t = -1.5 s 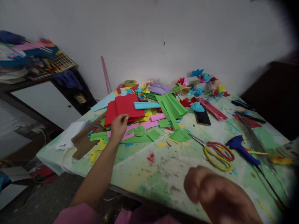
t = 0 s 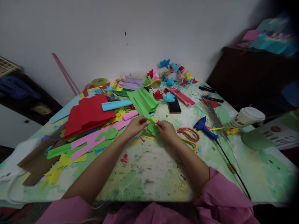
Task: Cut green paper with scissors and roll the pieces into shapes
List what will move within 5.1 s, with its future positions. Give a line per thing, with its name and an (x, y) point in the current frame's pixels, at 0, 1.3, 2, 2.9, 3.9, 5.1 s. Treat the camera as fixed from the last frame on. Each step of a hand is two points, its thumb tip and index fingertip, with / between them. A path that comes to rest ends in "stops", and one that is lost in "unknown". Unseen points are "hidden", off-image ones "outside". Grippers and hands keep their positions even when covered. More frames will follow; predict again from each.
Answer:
small green paper piece: hidden (153, 140) (151, 136) (148, 134) (149, 140) (148, 138)
green paper square: (151, 128) (154, 130) (144, 128) hidden (152, 133) (152, 133)
left hand: (148, 121)/(148, 120) (152, 127)/(151, 126) (139, 129)/(138, 119) (151, 137)/(151, 134) (150, 135)/(153, 145) (153, 138)/(152, 144)
right hand: (155, 125)/(156, 128) (167, 123)/(163, 120) (150, 143)/(148, 132) (150, 139)/(150, 139) (152, 137)/(154, 140) (151, 136)/(155, 143)

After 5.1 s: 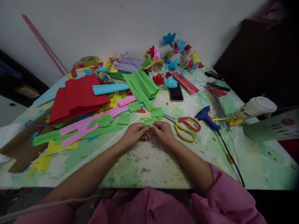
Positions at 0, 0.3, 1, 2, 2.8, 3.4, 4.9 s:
small green paper piece: (146, 127) (149, 127) (149, 126) (150, 140) (152, 140) (153, 141) (154, 141)
left hand: (152, 128)/(150, 134) (151, 127)/(147, 135) (146, 125)/(142, 133) (144, 129)/(139, 136) (148, 155)/(151, 148) (146, 151)/(152, 147) (147, 154)/(153, 138)
right hand: (150, 125)/(153, 132) (150, 125)/(153, 131) (150, 127)/(158, 133) (154, 146)/(154, 147) (154, 141)/(155, 142) (155, 144)/(155, 145) (159, 175)/(155, 154)

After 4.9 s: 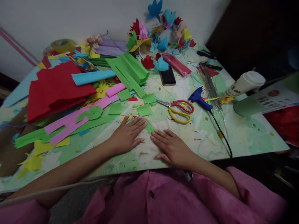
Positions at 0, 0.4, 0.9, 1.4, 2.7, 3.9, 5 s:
left hand: (143, 140)/(148, 124) (147, 131)/(151, 127) (147, 130)/(148, 129) (144, 137)/(147, 134) (142, 136)/(146, 134) (142, 141)/(146, 134) (142, 140)/(147, 134)
right hand: (156, 157)/(151, 139) (158, 137)/(155, 132) (154, 134)/(153, 128) (152, 133)/(153, 134) (149, 132)/(150, 133) (147, 124)/(150, 126) (146, 124)/(150, 123)

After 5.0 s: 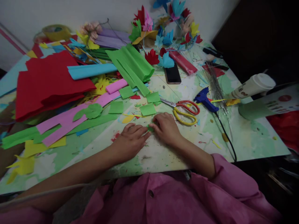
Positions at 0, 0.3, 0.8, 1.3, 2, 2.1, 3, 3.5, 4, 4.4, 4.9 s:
left hand: (145, 142)/(150, 136) (145, 142)/(150, 136) (146, 143)/(152, 135) (146, 143)/(152, 135) (146, 143)/(152, 135) (146, 143)/(152, 135) (150, 134)/(147, 133) (148, 134)/(146, 134) (147, 136)/(144, 136) (143, 141)/(146, 136) (142, 142)/(146, 137)
right hand: (150, 126)/(154, 124) (156, 126)/(157, 120) (152, 125)/(155, 119) (151, 125)/(156, 112) (154, 128)/(156, 109) (153, 130)/(156, 110) (152, 132)/(151, 131) (152, 132)/(153, 132) (152, 134)/(151, 133) (149, 131)/(150, 131) (151, 128)/(152, 130)

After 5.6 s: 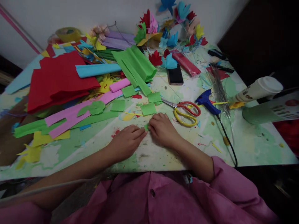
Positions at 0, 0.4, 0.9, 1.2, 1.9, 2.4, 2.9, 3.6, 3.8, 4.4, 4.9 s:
left hand: (141, 140)/(147, 134) (141, 140)/(147, 135) (144, 137)/(146, 131) (148, 131)/(145, 128) (146, 134)/(143, 133) (144, 136)/(145, 133) stops

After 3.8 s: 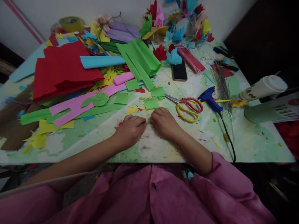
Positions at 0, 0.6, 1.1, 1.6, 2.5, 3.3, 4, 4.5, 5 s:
small green paper piece: (148, 122) (149, 121) (150, 121) (152, 118) hidden hidden (153, 119) (152, 119) (157, 105)
left hand: (145, 128)/(147, 126) (145, 130)/(149, 125) (146, 130)/(148, 126) (146, 129)/(149, 126) (145, 128)/(148, 126) (145, 131)/(149, 125) (150, 127)/(149, 126) (149, 122)/(148, 123) (159, 111)/(155, 112)
right hand: (152, 120)/(153, 121) (153, 120)/(152, 121) (153, 119)/(154, 118) (150, 121)/(152, 118) (150, 121)/(152, 122) (151, 121)/(153, 122) (156, 113)/(155, 114) (152, 124)/(151, 120) (160, 105)/(161, 112)

